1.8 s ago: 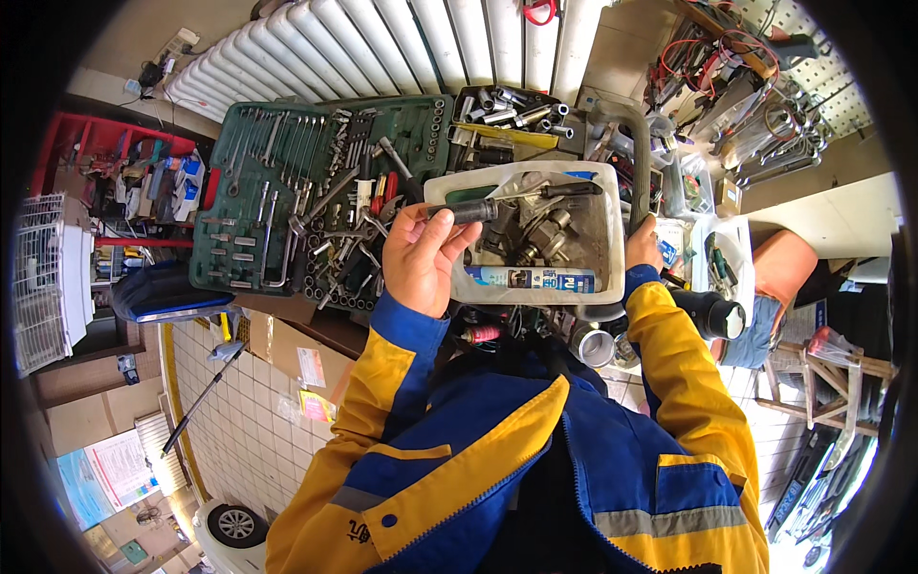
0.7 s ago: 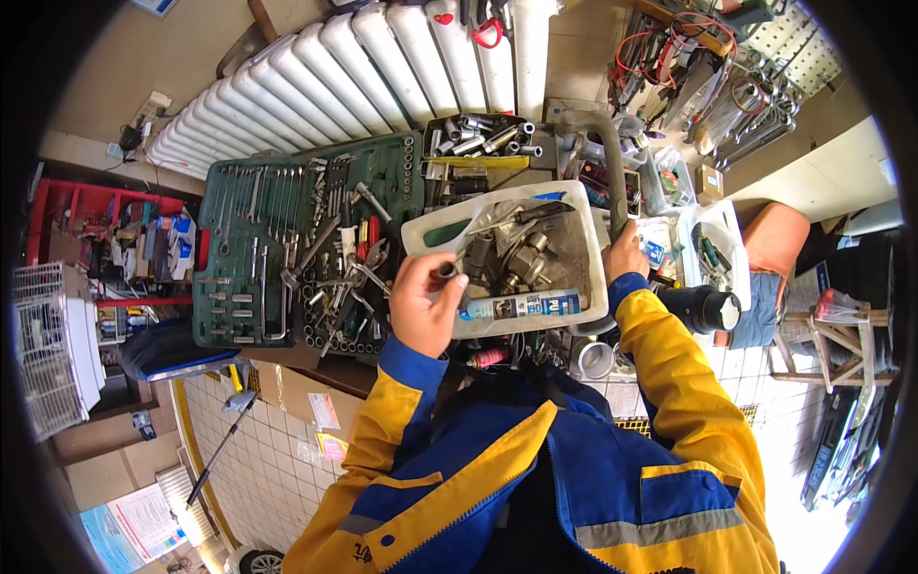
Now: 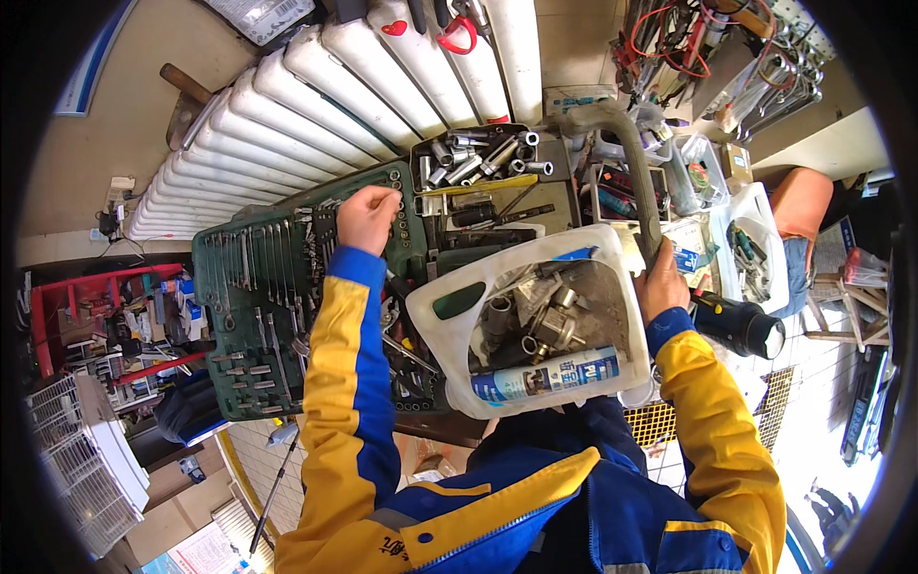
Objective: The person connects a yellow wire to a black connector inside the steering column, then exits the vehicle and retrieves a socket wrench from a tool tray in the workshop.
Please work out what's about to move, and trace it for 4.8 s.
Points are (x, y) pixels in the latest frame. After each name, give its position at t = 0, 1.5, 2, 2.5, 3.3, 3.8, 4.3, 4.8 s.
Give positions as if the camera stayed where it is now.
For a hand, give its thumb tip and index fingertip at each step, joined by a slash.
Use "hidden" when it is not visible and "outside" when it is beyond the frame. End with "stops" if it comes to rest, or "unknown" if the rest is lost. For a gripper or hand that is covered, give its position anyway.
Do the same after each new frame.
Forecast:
silver deep socket: hidden (420, 165) (406, 162) (438, 155) (416, 144) hidden hidden hidden
slim long chrome socket: hidden hidden hidden hidden hidden (457, 151) (442, 140) (450, 134)
left hand: (396, 194)/(396, 194) (404, 146)/(403, 148) (414, 154)/(398, 143) (440, 164)/(433, 146) (403, 150)/(411, 133) (447, 158)/(445, 142) (427, 142)/(426, 133) (435, 139)/(436, 128)

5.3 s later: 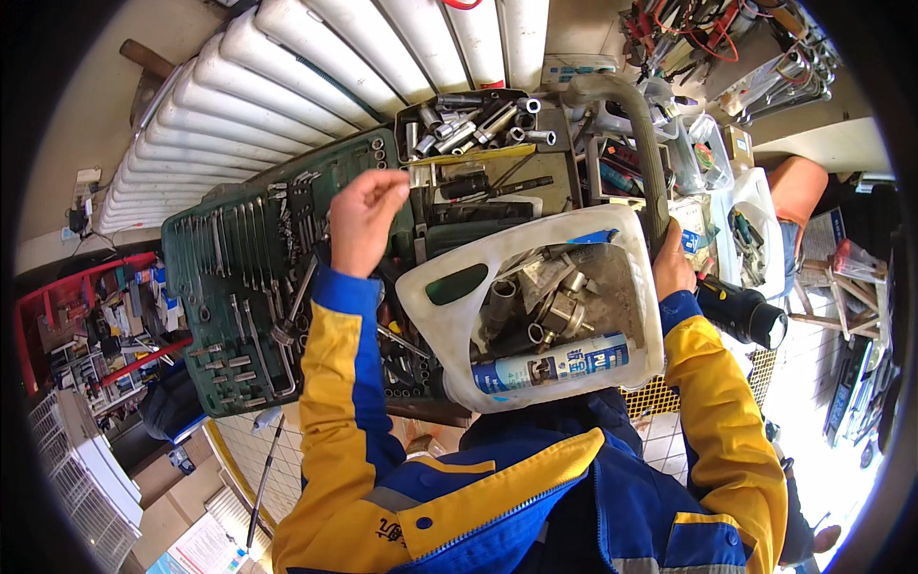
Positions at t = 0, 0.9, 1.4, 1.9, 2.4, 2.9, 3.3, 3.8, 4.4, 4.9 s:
dark metal socket: (524, 339) (532, 343) (521, 349) (509, 354) (497, 360) stops
wide chrome deep socket: (422, 175) (422, 175) (422, 175) (422, 175) hidden hidden hidden hidden (391, 189) (365, 216)
left hand: (404, 188)/(405, 179) (518, 362)/(526, 334) (561, 383)/(564, 351) (488, 360)/(491, 351) (462, 178)/(454, 176) (458, 185)/(458, 174) (453, 190)/(464, 171) (453, 185)/(453, 174) (374, 192)/(374, 168) (353, 194)/(350, 204)

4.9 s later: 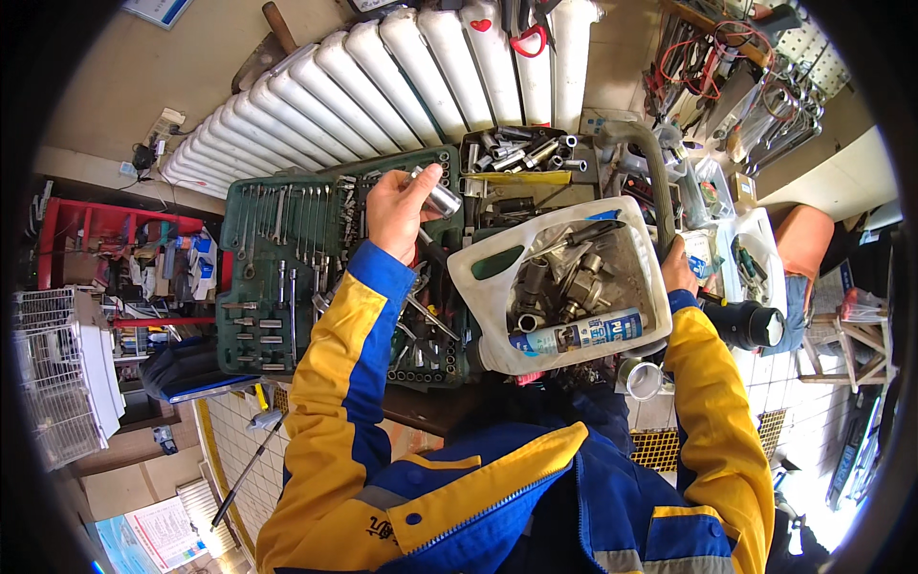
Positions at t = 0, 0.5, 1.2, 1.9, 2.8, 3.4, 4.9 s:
dark metal socket: (526, 319) (526, 319) (526, 319) (526, 319) (526, 319) hidden (555, 306)
wide chrome deep socket: (436, 192) (446, 197) (443, 196) hidden (477, 187) stops
left hand: (433, 169)/(426, 181) (424, 175)/(446, 164) (428, 175)/(447, 166) (518, 205)/(529, 190) (485, 242)/(485, 232) (526, 275)/(522, 272) (541, 351)/(538, 304)

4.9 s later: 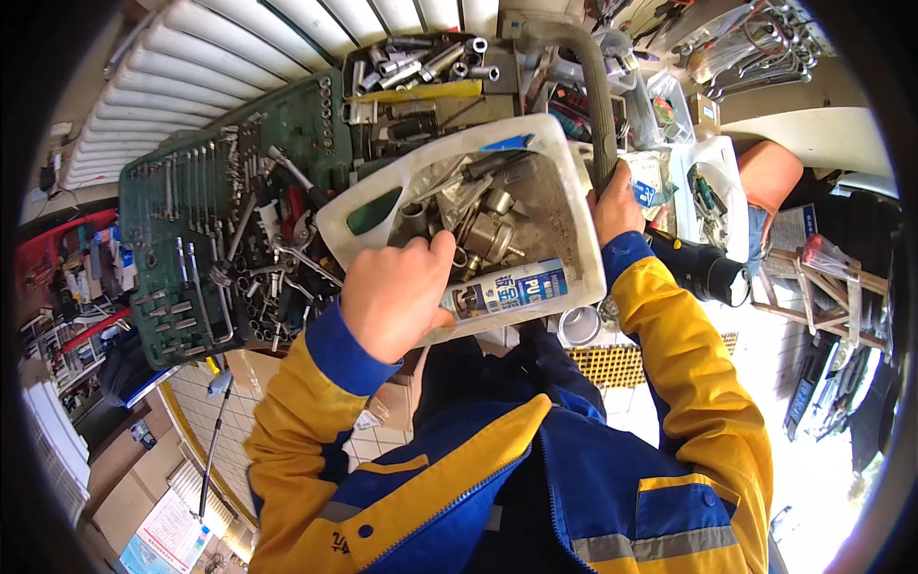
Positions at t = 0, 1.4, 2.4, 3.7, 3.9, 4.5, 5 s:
chrome deep socket: hidden hidden hidden (443, 58) (401, 62) hidden hidden
left hand: (443, 312)/(431, 258) (358, 85)/(346, 74) (449, 81)/(436, 56) (434, 67)/(427, 57) (398, 70)/(388, 54) (428, 72)/(420, 55) (441, 59)/(427, 47)
right hand: (592, 193)/(620, 163) (594, 197)/(620, 182) (597, 202)/(628, 181) (601, 203)/(631, 181) (600, 203)/(630, 182) (624, 197)/(647, 193) (640, 196)/(663, 192)

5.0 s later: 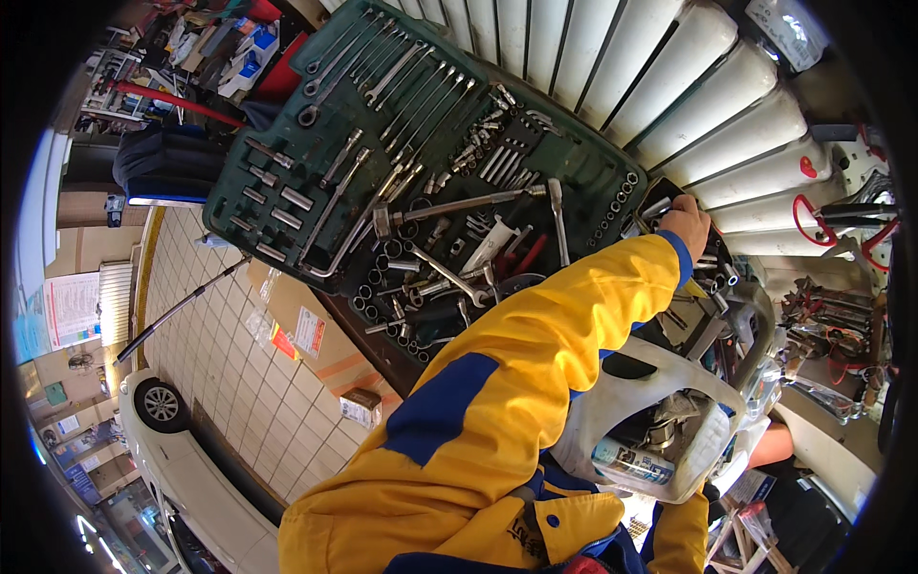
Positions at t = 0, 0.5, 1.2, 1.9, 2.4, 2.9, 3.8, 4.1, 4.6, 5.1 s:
thin chrome socket: hidden hidden hidden (641, 199) (640, 200) (615, 145) (643, 178) (645, 184) hidden hidden
dark gray deep socket: hidden hidden hidden hidden hidden hidden hidden (674, 203) (652, 204) (476, 492)
left hand: (688, 234)/(687, 213) (693, 233)/(691, 224) (675, 227)/(679, 214) (606, 198)/(612, 178) (651, 197)/(660, 187) (628, 159)/(621, 148) (662, 177)/(658, 169) (684, 178)/(677, 180) (632, 175)/(644, 171) (453, 513)/(446, 459)
right hand: (693, 415)/(707, 422) (692, 419)/(705, 426) (690, 406)/(702, 413) (683, 412)/(702, 415) (681, 414)/(706, 413) (682, 416)/(705, 416) (682, 413)/(703, 413) (686, 412)/(703, 413) (686, 401)/(706, 405) (695, 368)/(714, 374)

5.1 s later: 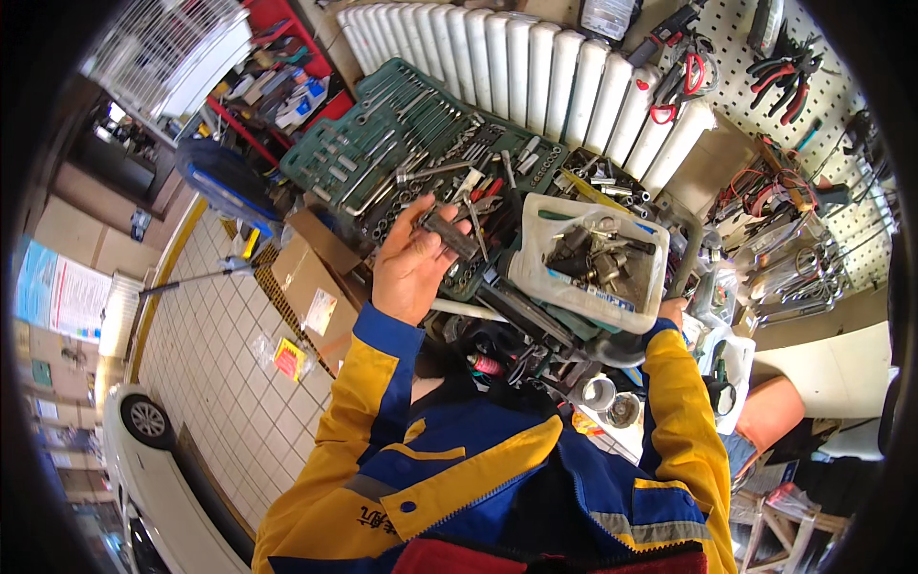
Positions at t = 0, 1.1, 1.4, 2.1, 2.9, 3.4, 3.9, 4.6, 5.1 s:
dark gray deep socket: (449, 234) (523, 360) (508, 342) (402, 312) (405, 218) (404, 244) (403, 380) (467, 340) hidden
ratchet wrench with extension bar: (505, 158) (505, 158) (505, 158) (523, 165) (449, 156) (449, 244) (448, 412) (486, 464) (471, 449)
round metal filter wrench cap: (402, 179) (402, 179) (402, 179) (402, 179) (392, 181) (385, 182) (395, 349) (468, 312) hidden
left hand: (432, 239)/(430, 202) (495, 364)/(505, 321) (483, 346)/(491, 307) (399, 315)/(406, 304) (395, 190)/(419, 194) (411, 210)/(418, 224) (387, 354)/(423, 335) (485, 317)/(480, 321) (468, 411)/(472, 403)
right hand: (656, 299)/(676, 304) (527, 384)/(546, 360) (516, 366)/(530, 344) (523, 189)/(531, 186) (456, 149)/(446, 173) (436, 251)/(444, 251) (441, 427)/(448, 401) (477, 473)/(489, 460) (464, 460)/(473, 447)

